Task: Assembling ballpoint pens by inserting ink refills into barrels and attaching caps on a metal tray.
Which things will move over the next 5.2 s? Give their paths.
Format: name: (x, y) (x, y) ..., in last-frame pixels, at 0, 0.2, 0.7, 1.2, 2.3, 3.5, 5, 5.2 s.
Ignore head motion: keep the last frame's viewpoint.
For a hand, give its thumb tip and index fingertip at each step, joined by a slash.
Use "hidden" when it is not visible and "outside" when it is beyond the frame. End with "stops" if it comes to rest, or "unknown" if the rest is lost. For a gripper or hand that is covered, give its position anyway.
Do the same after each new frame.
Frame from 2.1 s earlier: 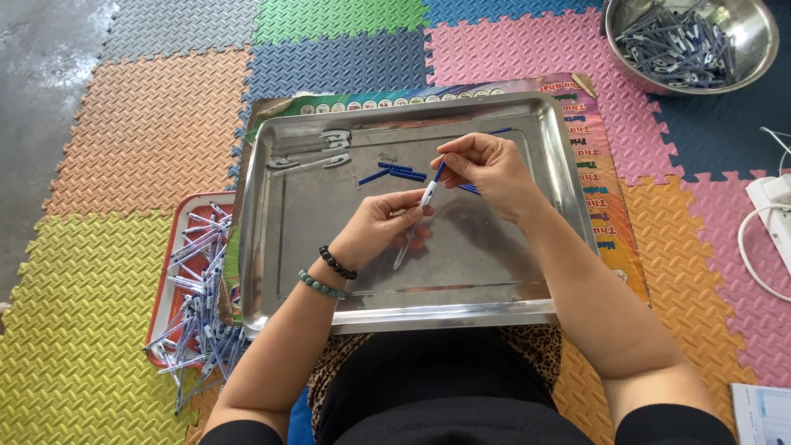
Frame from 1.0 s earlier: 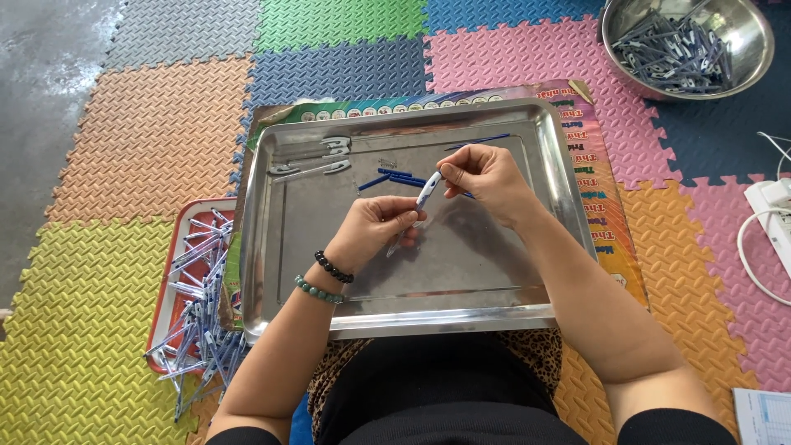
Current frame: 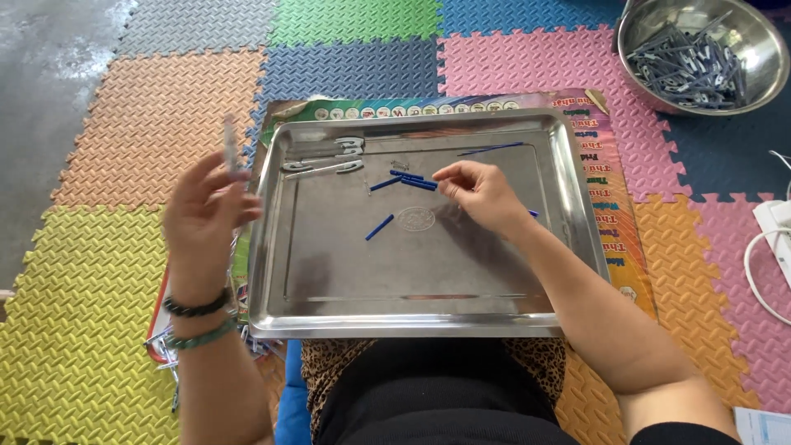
white and clear pen barrel: (232, 167) (181, 229) hidden hidden hidden hidden hidden hidden
white and clear pen barrel: hidden hidden hidden hidden (428, 213) (419, 216) (415, 225) (412, 215)
left hand: (237, 188)/(218, 154) (186, 247)/(175, 231) (259, 172)/(254, 153) (331, 165)/(330, 147) (430, 212)/(432, 196) (418, 213)/(423, 192) (416, 222)/(422, 193) (410, 214)/(413, 181)
right hand: (441, 185)/(438, 179) (422, 214)/(414, 201) (394, 200)/(387, 197) (459, 157)/(459, 154) (452, 152)/(452, 145) (479, 150)/(475, 144) (443, 172)/(428, 162) (451, 175)/(454, 167)

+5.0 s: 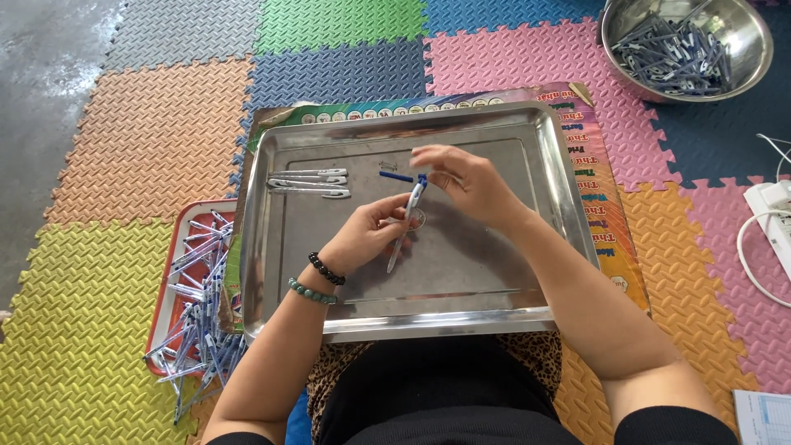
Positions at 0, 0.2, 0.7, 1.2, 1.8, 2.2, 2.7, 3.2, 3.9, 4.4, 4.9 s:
white and clear pen barrel: (404, 227) (401, 217) (400, 219) (401, 228) (413, 229) (411, 230) (410, 228) (410, 228) (263, 175) (187, 261) hidden
short blue pen cap tube: hidden (434, 180) (430, 159) (431, 177) (433, 180) (429, 179) hidden hidden hidden hidden hidden
left hand: (405, 225)/(411, 196) (399, 216)/(401, 184) (398, 217)/(401, 184) (401, 226)/(408, 194) (412, 229)/(417, 197) (412, 225)/(415, 195) (411, 223)/(414, 194) (411, 225)/(415, 197) (270, 181)/(254, 146) (193, 276)/(182, 263) (263, 187)/(264, 163)
right hand: (429, 174)/(415, 164) (439, 177)/(442, 169) (442, 162)/(442, 160) (439, 170)/(436, 167) (434, 166)/(439, 158) (433, 168)/(433, 167) (429, 177)/(432, 180) (430, 181)/(431, 178) (481, 189)/(481, 185) (487, 200)/(486, 198) (397, 170)/(389, 159)

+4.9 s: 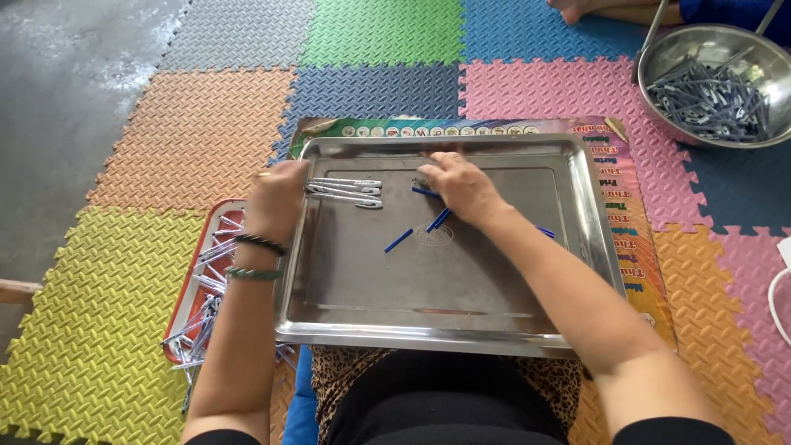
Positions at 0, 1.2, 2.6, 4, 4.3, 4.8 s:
white and clear pen barrel: hidden (432, 222) (432, 237) (430, 236) (429, 239) (433, 244)
left hand: (298, 186)/(302, 163) (442, 217)/(442, 194) (440, 236)/(446, 207) (435, 225)/(444, 198) (438, 229)/(449, 203) (439, 235)/(452, 206)
right hand: (430, 180)/(423, 169) (477, 176)/(475, 171) (459, 196)/(456, 191) (482, 195)/(478, 191) (476, 197)/(474, 193) (465, 202)/(468, 186)

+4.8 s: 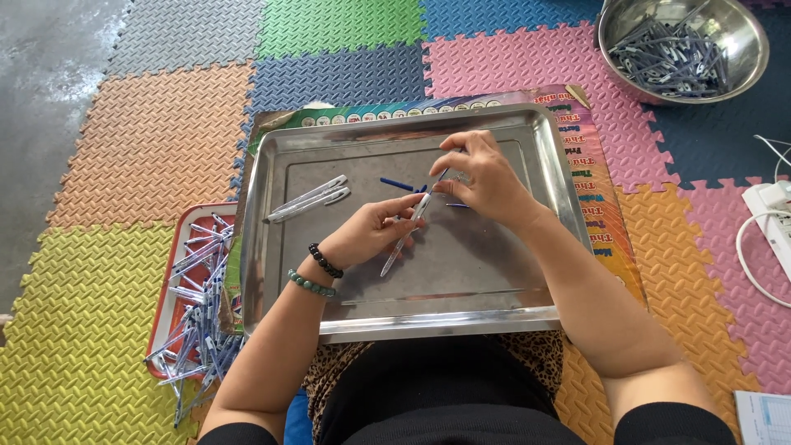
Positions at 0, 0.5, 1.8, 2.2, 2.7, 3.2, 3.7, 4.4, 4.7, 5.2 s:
white and clear pen barrel: (405, 235) (411, 235) (393, 206) (397, 221) (398, 231) (407, 231) (404, 227) stops
short blue pen cap tube: hidden hidden (418, 200) (425, 168) (430, 177) (433, 177) (434, 173) (436, 173) (436, 173) (428, 181)
left hand: (411, 225)/(422, 195) (413, 227)/(424, 193) (387, 193)/(382, 147) (398, 209)/(401, 171) (401, 222)/(413, 185) (411, 224)/(419, 195) (409, 218)/(418, 194) stops
right hand: (433, 190)/(435, 174) (444, 159)/(458, 125) (429, 193)/(433, 186) (443, 165)/(446, 165) (442, 169)/(443, 162) (437, 163)/(438, 163) (442, 157)/(442, 161) (446, 159)/(440, 155) (447, 160)/(439, 155) (431, 173)/(430, 180)

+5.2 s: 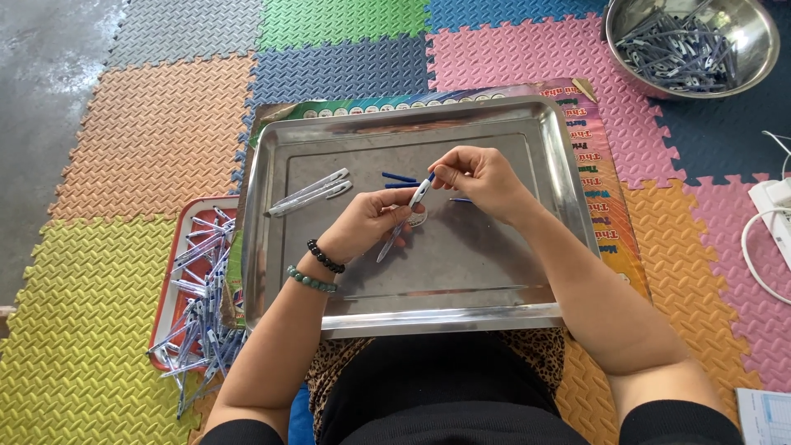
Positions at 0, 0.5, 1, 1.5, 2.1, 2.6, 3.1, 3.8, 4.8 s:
white and clear pen barrel: (403, 221) (411, 201) (410, 205) (413, 204) (231, 143) hidden hidden hidden hidden
left hand: (408, 211)/(418, 189) (402, 212)/(412, 199) (404, 213)/(412, 200) (406, 213)/(413, 201) (241, 171)/(235, 151) (193, 271)/(158, 256) (303, 195)/(307, 181) (419, 227)/(424, 198) (409, 216)/(411, 190)
right hand: (433, 170)/(432, 176) (445, 161)/(448, 169) (443, 164)/(446, 176) (444, 164)/(444, 171) (427, 182)/(422, 176) (459, 171)/(459, 168) (469, 159)/(469, 146) (450, 154)/(456, 143) (484, 169)/(486, 167)

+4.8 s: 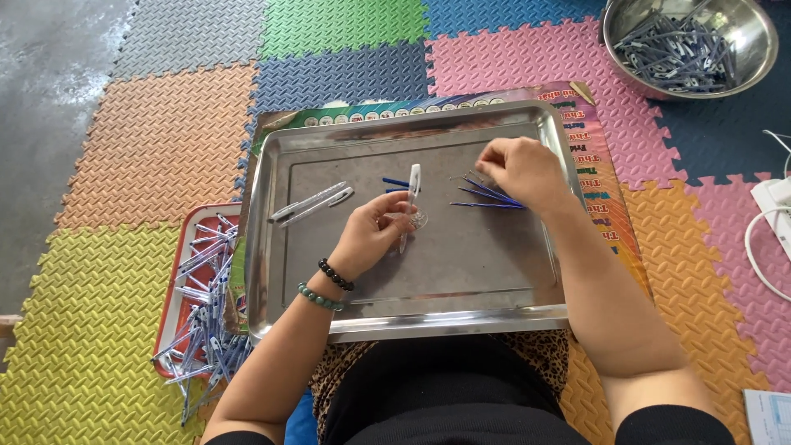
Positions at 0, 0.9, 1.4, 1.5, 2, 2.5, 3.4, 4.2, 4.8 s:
white and clear pen barrel: (409, 208) (402, 213) (410, 221) (411, 221) (412, 222) (374, 187) (391, 207) (404, 219) (404, 219)
short blue pen cap tube: (397, 182) (397, 182) (397, 182) (397, 182) (397, 182) (397, 182) (423, 164) (434, 169) (432, 175)
thin blue ink refill: (492, 192) (464, 161) (460, 140) (456, 144) (439, 149) hidden hidden hidden hidden
left hand: (407, 219)/(409, 193) (399, 218)/(405, 190) (403, 228)/(414, 198) (406, 228)/(417, 198) (406, 229)/(418, 199) (369, 194)/(369, 161) (389, 206)/(396, 185) (402, 220)/(410, 198) (402, 219)/(411, 197)
right hand: (482, 171)/(484, 169) (456, 163)/(453, 147) (454, 146)/(452, 135) (451, 149)/(450, 138) (432, 173)/(444, 120) (412, 194)/(409, 187) (432, 165)/(429, 161) (439, 158)/(442, 150) (433, 167)/(433, 161)

